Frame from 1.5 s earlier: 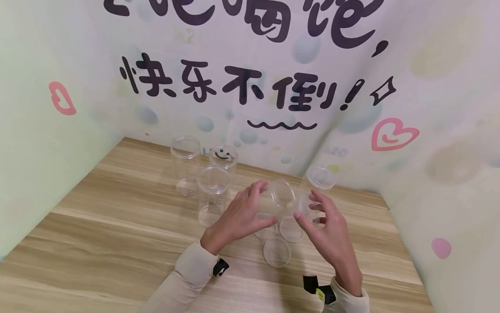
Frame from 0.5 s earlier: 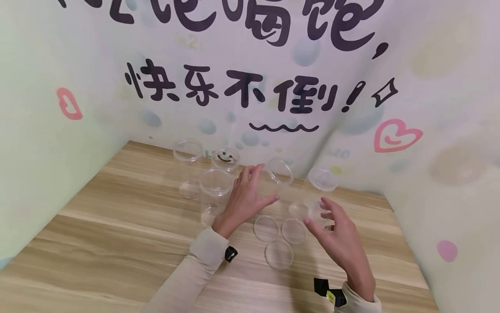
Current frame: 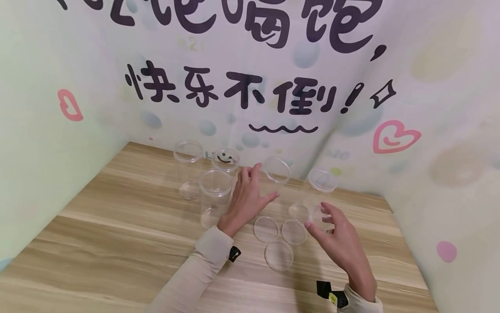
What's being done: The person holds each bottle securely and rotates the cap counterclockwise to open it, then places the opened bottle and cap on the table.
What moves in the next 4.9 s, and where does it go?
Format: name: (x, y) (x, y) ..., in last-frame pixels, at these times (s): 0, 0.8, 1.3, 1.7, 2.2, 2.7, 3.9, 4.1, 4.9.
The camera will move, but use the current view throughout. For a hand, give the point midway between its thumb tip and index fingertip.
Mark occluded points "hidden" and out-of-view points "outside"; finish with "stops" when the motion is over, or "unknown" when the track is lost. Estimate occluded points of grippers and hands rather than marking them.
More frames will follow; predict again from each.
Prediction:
clear round screw lid: (319, 217) (322, 220) (323, 222) (324, 223) (323, 226) (324, 231) (321, 239) (321, 240) (316, 241)
left hand: (269, 179) (261, 177) (261, 187) (263, 195) (284, 199) (297, 196) (311, 190) stops
right hand: (313, 212) (317, 215) (318, 217) (319, 218) (317, 221) (316, 227) (314, 236) (312, 236) (309, 240)

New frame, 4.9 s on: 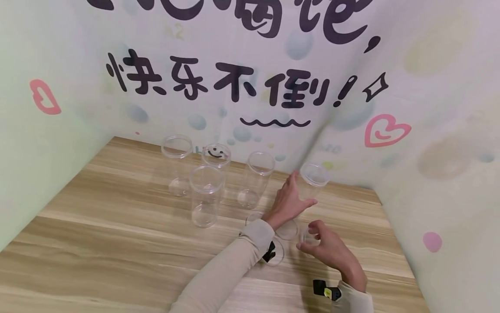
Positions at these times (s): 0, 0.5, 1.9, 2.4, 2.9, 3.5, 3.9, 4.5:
clear round screw lid: (309, 237) (308, 237) (307, 240) (307, 239) (307, 243) (301, 251) stops
clear plastic jar: (305, 190) (307, 190) (299, 189) (279, 193) (275, 192) (273, 192) (275, 193) (275, 195)
clear round screw lid: (315, 174) (317, 172) (310, 169) (288, 171) (283, 169) (282, 169) (283, 170) (287, 173)
left hand: (305, 184) (308, 183) (298, 183) (280, 188) (275, 187) (274, 186) (275, 185) (277, 189)
right hand: (301, 235) (300, 234) (298, 236) (300, 235) (303, 241) (299, 254) (297, 255) (302, 240)

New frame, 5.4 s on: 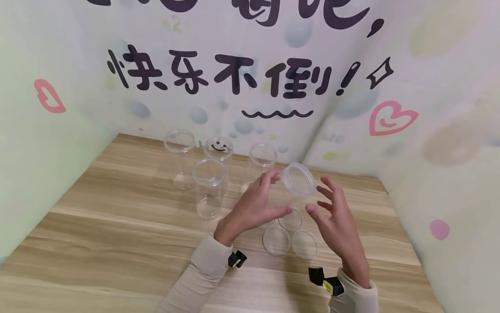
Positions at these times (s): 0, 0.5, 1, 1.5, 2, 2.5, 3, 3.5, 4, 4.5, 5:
clear round screw lid: (299, 180) (301, 183) (306, 189) (307, 191) (306, 193) (305, 194) (304, 194) (305, 194) (305, 187) stops
left hand: (284, 190) (285, 191) (287, 197) (287, 197) (288, 198) (287, 199) (286, 200) (286, 200) (287, 195) stops
right hand: (313, 190) (306, 186) (303, 185) (302, 188) (302, 189) (300, 191) (299, 191) (300, 191) (307, 188) stops

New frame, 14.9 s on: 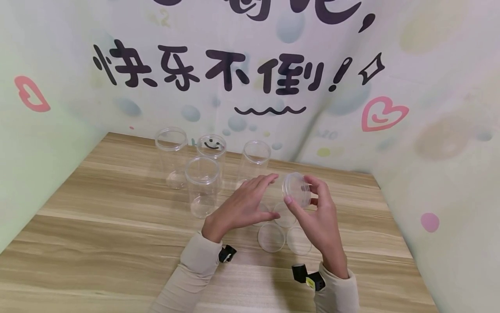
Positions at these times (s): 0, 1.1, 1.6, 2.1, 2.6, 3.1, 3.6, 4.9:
clear plastic jar: (276, 194) (276, 195) (275, 194) (276, 195) (276, 195) (276, 195) (275, 194) (266, 191)
clear round screw lid: (297, 190) (298, 190) (297, 190) (299, 191) (299, 192) (300, 192) (300, 191) (310, 192)
left hand: (277, 196) (278, 196) (278, 196) (279, 196) (279, 196) (278, 197) (278, 196) (267, 191)

